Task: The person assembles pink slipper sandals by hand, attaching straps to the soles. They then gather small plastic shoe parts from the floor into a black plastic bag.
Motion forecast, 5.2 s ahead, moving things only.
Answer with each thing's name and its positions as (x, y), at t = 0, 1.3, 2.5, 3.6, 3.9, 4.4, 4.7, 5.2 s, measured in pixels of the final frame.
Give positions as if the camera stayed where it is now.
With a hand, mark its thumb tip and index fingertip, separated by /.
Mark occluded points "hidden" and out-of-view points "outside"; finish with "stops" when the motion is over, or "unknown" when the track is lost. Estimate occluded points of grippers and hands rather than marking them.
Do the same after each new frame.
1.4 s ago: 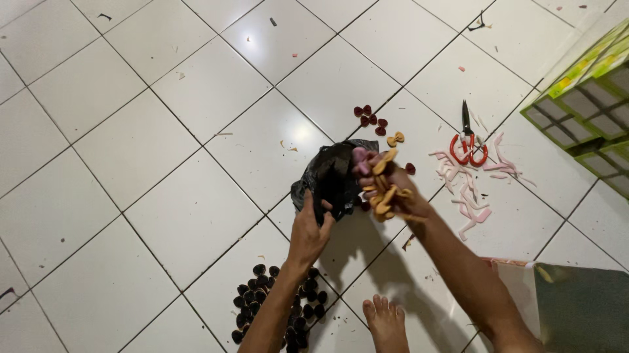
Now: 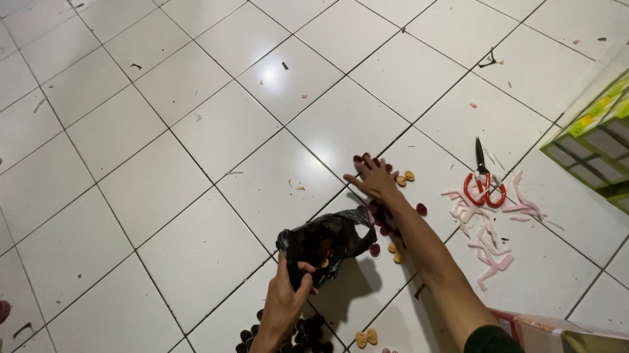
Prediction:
black plastic bag: (322, 243) (334, 250) (298, 256) (306, 258) (282, 261) (291, 251) (263, 276) (347, 243)
pile of maroon and yellow bows: (385, 211) (385, 211) (407, 187) (393, 247) (393, 247) (352, 254) (368, 276) (368, 276)
left hand: (308, 273)/(298, 250) (322, 264)/(312, 234) (282, 280)/(277, 260) (300, 291)/(299, 275) (266, 293)/(264, 278) (288, 294)/(286, 274) (207, 287)/(213, 291) (325, 259)/(307, 251)
right hand: (336, 179)/(351, 157) (309, 256)/(317, 231) (389, 175)/(399, 173) (320, 273)/(322, 264) (382, 265)/(409, 228) (353, 251)/(358, 232) (328, 263)/(330, 248) (336, 250)/(311, 251)

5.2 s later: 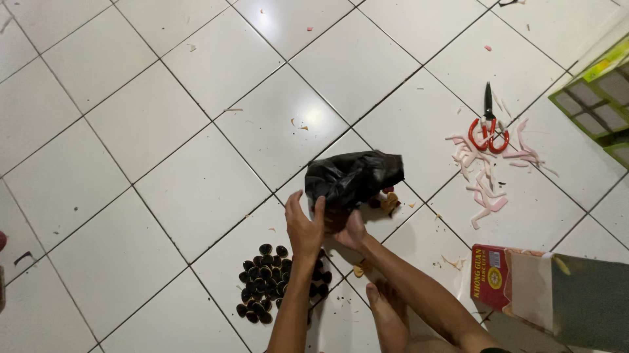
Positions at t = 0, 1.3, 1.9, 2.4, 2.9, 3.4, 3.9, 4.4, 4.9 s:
black plastic bag: (352, 179) (337, 193) (381, 183) (367, 169) (344, 153) (345, 190) (338, 242) (335, 268) (343, 242)
pink bow: hidden (415, 200) (415, 200) (415, 200) (415, 200) (415, 200) (415, 200) (401, 188) (385, 174)
left hand: (331, 192)/(312, 186) (297, 213)/(285, 182) (354, 197)/(349, 173) (339, 184)/(330, 163) (322, 173)/(303, 172) (327, 229)/(315, 211) (307, 244)/(294, 215) (306, 267)/(296, 237) (312, 254)/(291, 217)
right hand: (339, 188)/(314, 188) (376, 194)/(389, 172) (374, 202)/(379, 194) (398, 196)/(407, 192) (375, 254)/(391, 208) (378, 236)/(383, 208) (374, 253)/(372, 239) (403, 176)/(406, 165) (365, 191)/(367, 184)

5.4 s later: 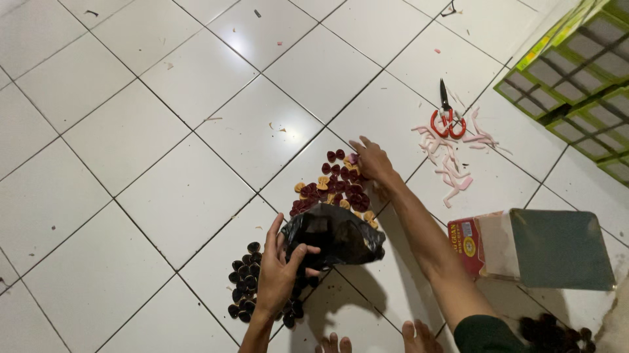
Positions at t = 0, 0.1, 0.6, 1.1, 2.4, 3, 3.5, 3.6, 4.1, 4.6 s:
black plastic bag: (332, 237) (331, 236) (334, 232) (324, 244) (286, 244) (316, 223) (254, 231) (263, 229) (301, 235) (258, 244)
pink bow: (355, 159) (353, 159) (371, 172) hidden hidden hidden hidden hidden hidden hidden
left hand: (304, 244)/(280, 213) (304, 245)/(280, 214) (307, 239)/(283, 207) (297, 247)/(273, 212) (258, 256)/(228, 222) (288, 232)/(264, 198) (236, 251)/(205, 222) (244, 249)/(214, 219) (275, 240)/(251, 205) (232, 257)/(204, 226)
right hand: (352, 153)/(344, 135) (355, 158)/(348, 145) (367, 176)/(359, 170) (338, 162)/(329, 143) (324, 179)/(324, 161) (335, 200)/(323, 186) (319, 191)/(320, 180) (323, 189)/(324, 179) (311, 211)/(302, 202) (302, 196)/(307, 175)

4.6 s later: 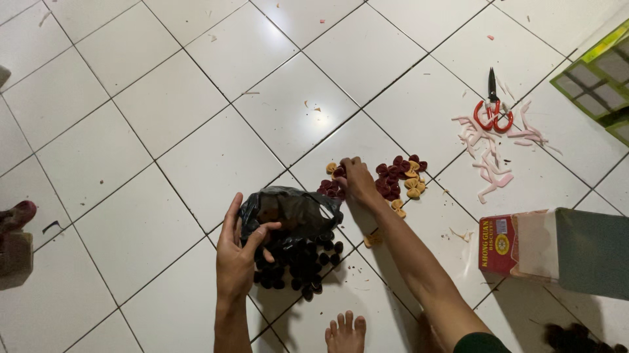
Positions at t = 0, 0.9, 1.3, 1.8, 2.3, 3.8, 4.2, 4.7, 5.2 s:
black plastic bag: (288, 216) (272, 213) (296, 216) (324, 210) (323, 206) (360, 180) (351, 174) (346, 180) (351, 182)
pile of maroon and yellow bows: (396, 179) (396, 179) (396, 179) (400, 185) (390, 201) (422, 186) stops
left hand: (263, 225)/(239, 193) (243, 223)/(220, 194) (273, 214)/(254, 182) (298, 207)/(282, 172) (300, 206)/(284, 170) (334, 184)/(308, 150) (341, 191)/(316, 152) (333, 169)/(303, 133) (336, 182)/(310, 149)
right hand: (332, 178)/(339, 157) (322, 189)/(325, 161) (358, 183)/(368, 168) (381, 181)/(387, 165) (376, 174)/(375, 162) (406, 150)/(404, 156) (329, 178)/(330, 174) (382, 203)/(388, 185) (403, 199)/(402, 189)

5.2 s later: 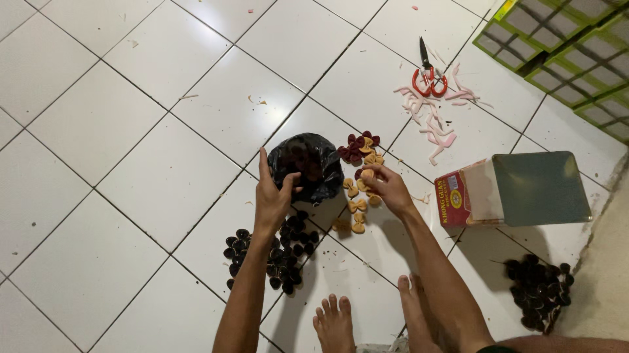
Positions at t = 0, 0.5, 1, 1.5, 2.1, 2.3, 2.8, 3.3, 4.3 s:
black plastic bag: (306, 168) (299, 163) (321, 156) (312, 162) (332, 154) (333, 163) (308, 166) (320, 165) (308, 169)
left hand: (291, 170)/(258, 142) (285, 163)/(244, 134) (309, 155)/(276, 126) (293, 167)/(260, 137) (318, 158)/(284, 124) (317, 163)/(287, 130) (296, 167)/(268, 137) (301, 171)/(275, 141) (298, 175)/(268, 143)
right hand: (359, 174)/(357, 165) (314, 144)/(315, 136) (354, 207)/(350, 188) (351, 173)/(347, 166) (340, 231)/(344, 211) (347, 220)/(347, 213) (326, 160)/(327, 147) (361, 185)/(365, 169) (322, 168)/(331, 157)

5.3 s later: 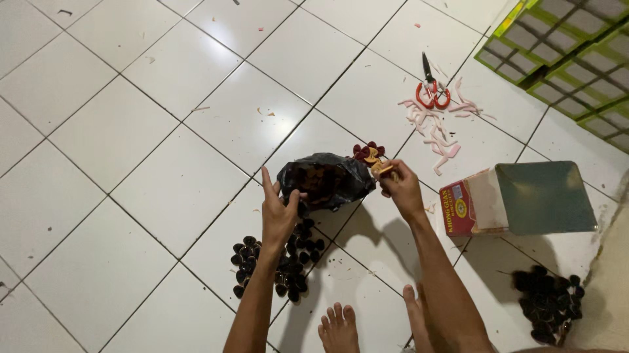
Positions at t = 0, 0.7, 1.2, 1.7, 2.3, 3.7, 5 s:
black plastic bag: (325, 182) (314, 181) (318, 179) (319, 179) (321, 174) (337, 192) (323, 196)
pile of maroon and yellow bows: (371, 155) (371, 155) (371, 155) (371, 155) (371, 155) (377, 164) (365, 172)
left hand: (298, 186)/(262, 161) (290, 184)/(255, 163) (295, 188)/(265, 162) (297, 190)/(270, 163) (303, 187)/(279, 156) (321, 192)/(301, 163) (299, 196)/(275, 171)
right hand: (369, 174)/(373, 167) (372, 178)/(382, 165) (369, 176)/(373, 169) (371, 190)/(368, 172) (333, 169)/(336, 169) (374, 172)/(367, 162) (378, 169)/(386, 162)

